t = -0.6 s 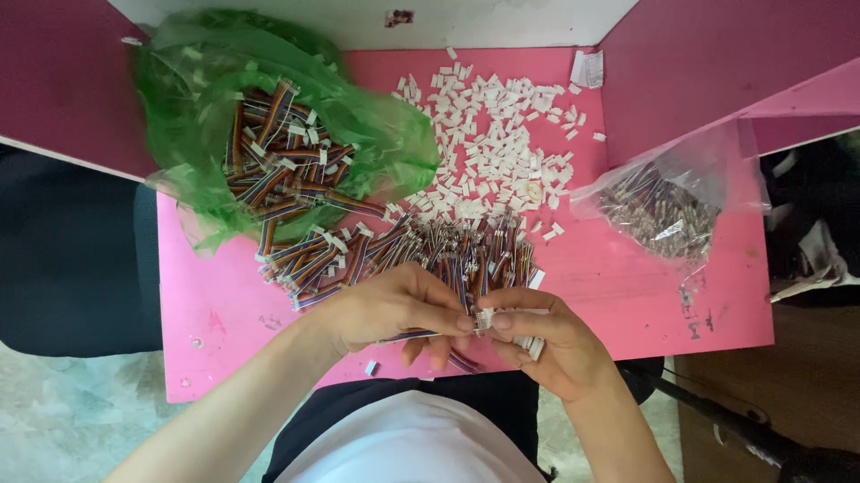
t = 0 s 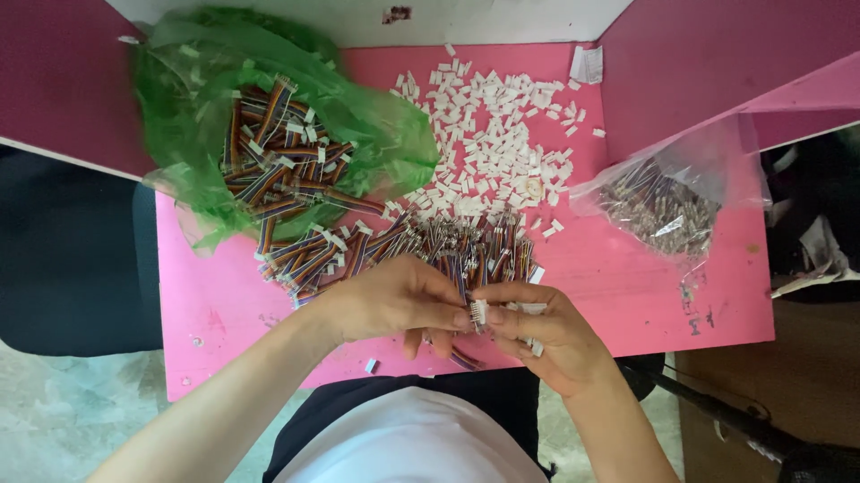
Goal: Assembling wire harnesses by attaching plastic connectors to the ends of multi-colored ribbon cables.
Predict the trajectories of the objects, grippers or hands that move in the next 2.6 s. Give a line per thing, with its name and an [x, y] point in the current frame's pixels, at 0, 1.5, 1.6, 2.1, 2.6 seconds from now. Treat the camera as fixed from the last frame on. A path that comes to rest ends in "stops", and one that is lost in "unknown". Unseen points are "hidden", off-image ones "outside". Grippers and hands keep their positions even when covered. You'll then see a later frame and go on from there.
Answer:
multi-colored ribbon cable: [437, 331] [456, 323] [455, 322] [434, 321] [447, 319]
handful of white plastic connectors: [532, 329] [524, 315] stops

